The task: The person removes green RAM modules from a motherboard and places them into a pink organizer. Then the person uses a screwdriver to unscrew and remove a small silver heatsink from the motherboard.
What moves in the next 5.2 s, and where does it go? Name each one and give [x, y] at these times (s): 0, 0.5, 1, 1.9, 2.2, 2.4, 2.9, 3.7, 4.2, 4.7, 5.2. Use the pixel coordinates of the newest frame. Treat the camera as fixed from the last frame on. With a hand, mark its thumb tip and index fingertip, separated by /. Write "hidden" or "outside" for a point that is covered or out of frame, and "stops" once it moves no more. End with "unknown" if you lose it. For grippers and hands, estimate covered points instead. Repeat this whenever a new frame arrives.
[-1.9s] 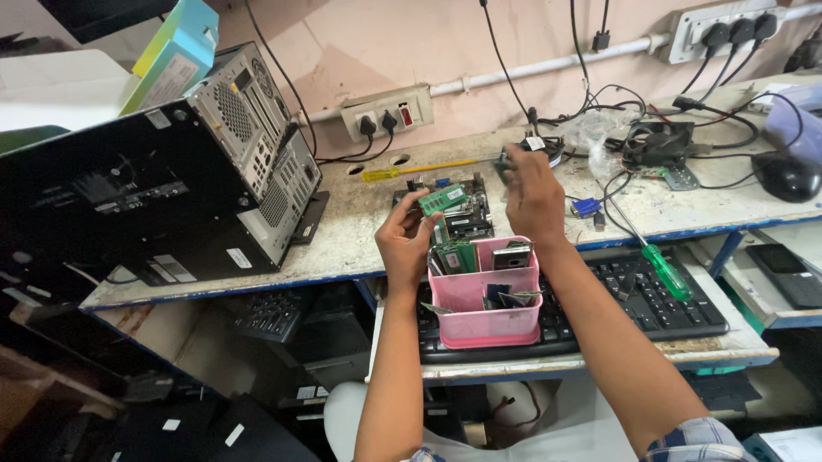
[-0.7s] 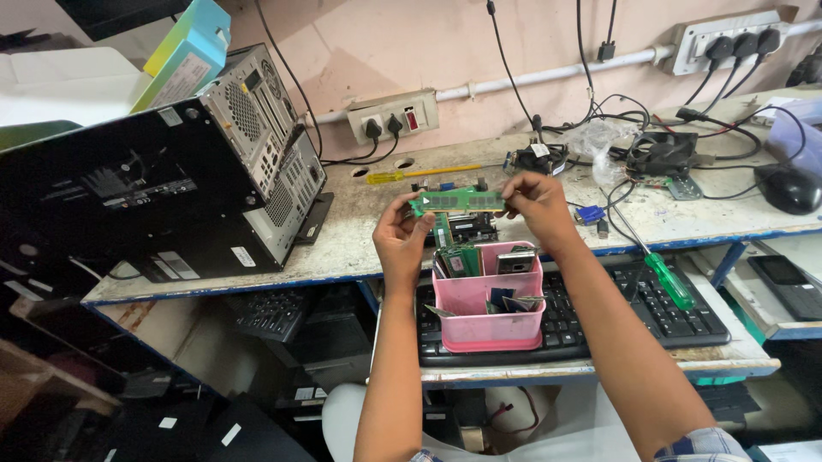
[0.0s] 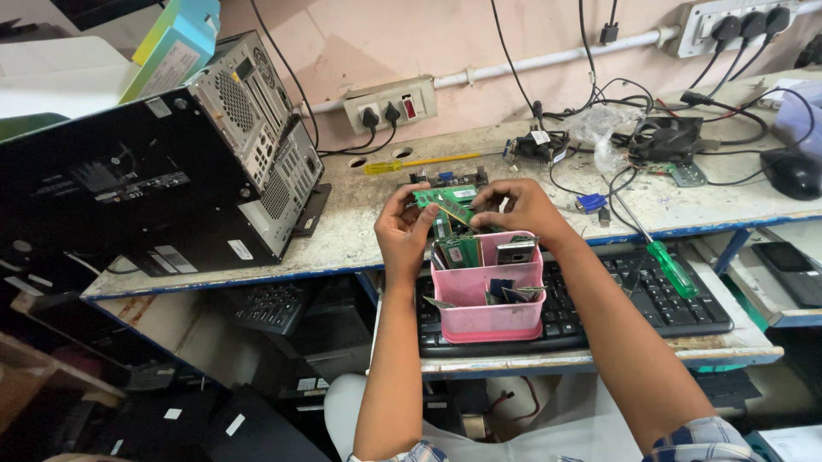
green RAM module with small white sticker: [460, 213] [454, 209] [450, 207] [445, 201] [449, 199] [449, 202] [453, 201] [457, 200] [458, 202] stops
left hand: [437, 205]/[423, 184] [437, 209]/[424, 189] [437, 208]/[426, 189] [425, 205]/[414, 190] [423, 206]/[411, 188] [423, 207]/[411, 186] [425, 206]/[414, 188] [442, 215]/[427, 188] [444, 215]/[430, 189] [431, 204]/[421, 195] [455, 218]/[425, 180]
right hand: [475, 224]/[478, 209] [474, 229]/[471, 208] [473, 232]/[466, 203] [469, 222]/[466, 198] [473, 220]/[464, 193] [473, 219]/[463, 194] [478, 217]/[476, 197] [481, 212]/[480, 190] [474, 219]/[469, 194] [486, 197]/[482, 191] [488, 192]/[482, 194]

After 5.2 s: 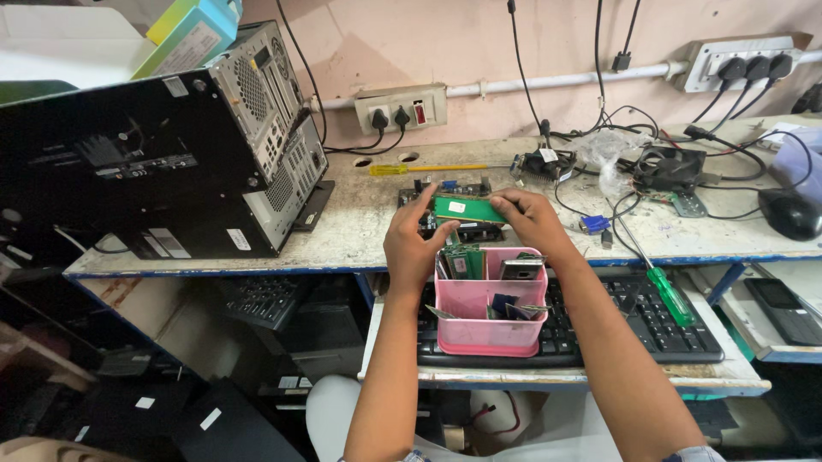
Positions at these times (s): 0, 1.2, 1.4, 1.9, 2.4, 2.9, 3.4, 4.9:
green RAM module with small white sticker: [470, 209] [469, 205] [468, 204] [469, 202] [471, 193] [477, 183] stops
dark green RAM module with gold edge: hidden hidden hidden hidden [442, 206] [460, 205] stops
left hand: [461, 224]/[434, 184] [452, 219]/[436, 204] [449, 217]/[439, 203] [448, 216]/[439, 202] [441, 209]/[434, 198] [448, 213]/[442, 201] [453, 217]/[446, 201] [456, 218]/[450, 202]
right hand: [494, 201]/[488, 202] [485, 213]/[488, 196] [485, 213]/[489, 193] [491, 205]/[492, 182] [504, 197]/[506, 181] [497, 203]/[502, 190] [492, 209]/[492, 191] [490, 208]/[492, 190]

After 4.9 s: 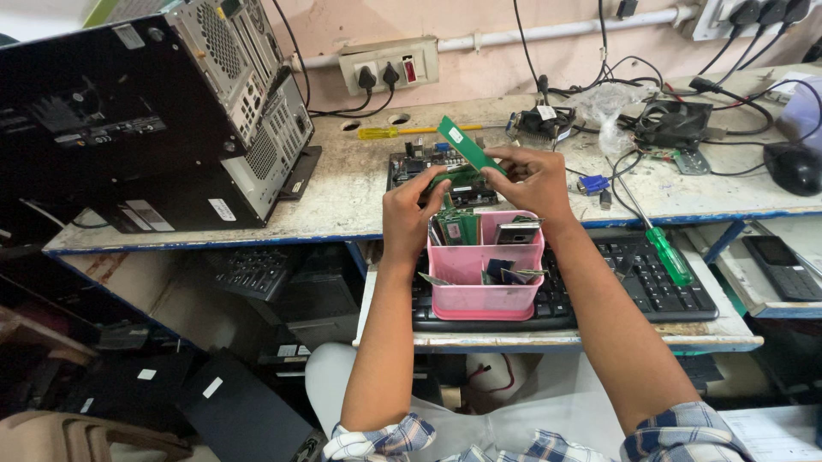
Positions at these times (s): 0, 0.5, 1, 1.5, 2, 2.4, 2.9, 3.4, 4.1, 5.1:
green RAM module with small white sticker: [470, 148] [469, 148] [467, 152] [461, 156] [453, 147] [456, 151] [460, 151] [436, 146] [453, 160] [452, 167]
green RAM module with black chips and label: hidden hidden hidden hidden hidden hidden hidden hidden [473, 128] [463, 157]
dark green RAM module with gold edge: [453, 175] [453, 174] [452, 175] [450, 177] [445, 169] [448, 170] [456, 168] [442, 161] [437, 175] [436, 178]
left hand: [449, 183]/[443, 166] [450, 183]/[443, 166] [451, 184]/[445, 166] [447, 184]/[442, 168] [433, 175]/[431, 162] [438, 177]/[432, 163] [427, 171]/[431, 162] [400, 162]/[406, 156] [423, 167]/[422, 165] [420, 167]/[420, 165]
right hand: [485, 172]/[487, 151] [486, 174]/[487, 149] [483, 175]/[483, 152] [476, 182]/[475, 159] [471, 190]/[486, 158] [480, 180]/[492, 157] [487, 176]/[498, 161] [501, 174]/[503, 165] [492, 165]/[488, 134] [489, 174]/[478, 150]

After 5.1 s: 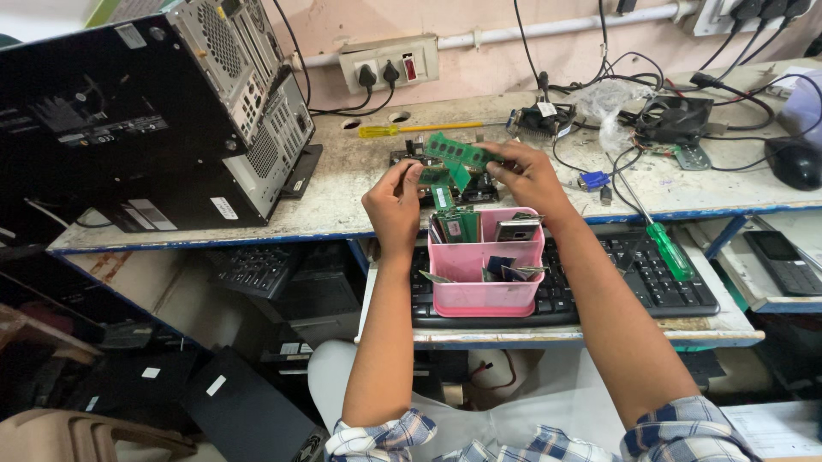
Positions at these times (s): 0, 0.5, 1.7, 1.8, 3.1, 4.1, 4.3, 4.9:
green RAM module with small white sticker: [452, 164] [451, 165] [455, 166] [454, 168] [390, 130] [399, 135] [420, 142] [442, 167]
green RAM module with black chips and label: [462, 154] [455, 152] [475, 163] [477, 162] [460, 168] [512, 144] [561, 142] [502, 159]
dark green RAM module with gold edge: [435, 176] [434, 175] [443, 176] [443, 177] [405, 138] [413, 144] [430, 152] [443, 184]
long green RAM module: [443, 203] [443, 203] [443, 203] [443, 203] [443, 203] [487, 152] [546, 118] [477, 152]
left hand: [420, 164]/[420, 162] [415, 164]/[417, 162] [421, 168]/[421, 163] [422, 169]/[421, 164] [380, 164]/[377, 163] [388, 165]/[385, 166] [401, 168]/[398, 171] [421, 184]/[418, 174]
right hand: [489, 172]/[478, 148] [488, 170]/[485, 156] [493, 179]/[486, 169] [491, 177]/[486, 169] [458, 214]/[456, 167] [529, 134]/[522, 133] [580, 131]/[570, 127] [512, 148]/[515, 140]

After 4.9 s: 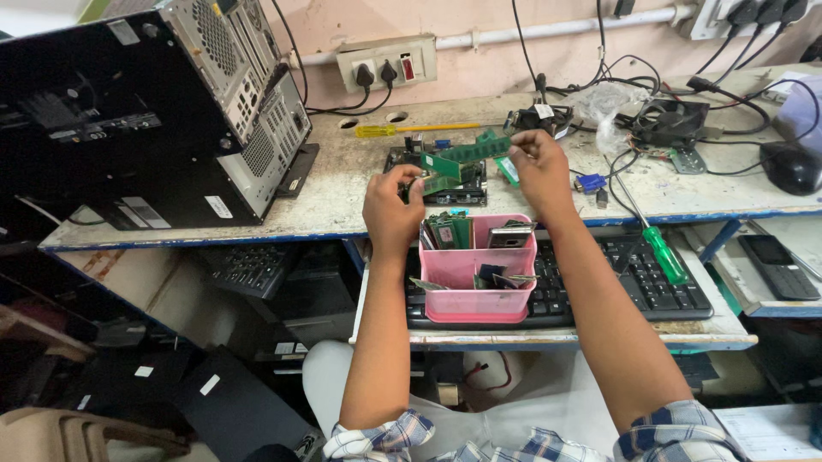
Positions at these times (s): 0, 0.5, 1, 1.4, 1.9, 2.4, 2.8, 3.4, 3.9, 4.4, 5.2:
green RAM module with black chips and label: [501, 158] [506, 164] [499, 156] [496, 147] [495, 161] [494, 161] [488, 158] [481, 153] [475, 150] [485, 149] [517, 136]
long green RAM module: [475, 151] [474, 151] [470, 146] [464, 140] [463, 144] [470, 140] [481, 136] [474, 139] [466, 144] [484, 139] [484, 139]
right hand: [510, 147]/[514, 139] [502, 172]/[494, 149] [499, 161]/[494, 141] [494, 158]/[491, 138] [489, 170]/[483, 149] [489, 168]/[483, 149] [488, 171]/[479, 148] [479, 176]/[471, 147] [480, 186]/[463, 164] [482, 158]/[482, 156] [511, 151]/[515, 118]

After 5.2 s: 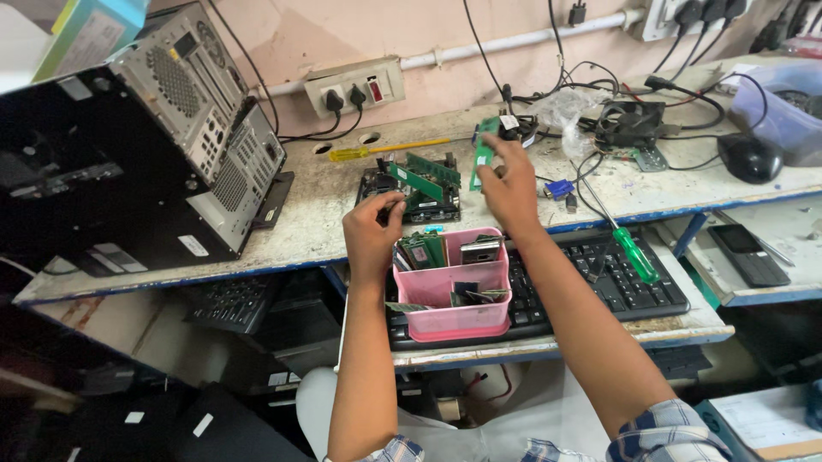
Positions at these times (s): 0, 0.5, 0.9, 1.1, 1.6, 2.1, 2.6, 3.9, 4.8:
green RAM module with black chips and label: [484, 154] [440, 148] [428, 159] [422, 177] [420, 182] [421, 183] [425, 190] [412, 193] [408, 194]
left hand: [402, 204]/[400, 196] [404, 210]/[398, 193] [403, 209]/[395, 191] [404, 209]/[388, 179] [403, 210]/[376, 170] [404, 210]/[385, 171] [407, 210]/[370, 165] [408, 208]/[385, 172] [408, 208]/[404, 179]
right hand: [481, 169]/[481, 137] [461, 173]/[461, 157] [454, 185]/[452, 160] [449, 193]/[449, 170] [455, 182]/[452, 174] [449, 189]/[446, 163] [445, 192]/[444, 176] [433, 213]/[426, 192] [434, 212]/[426, 193]

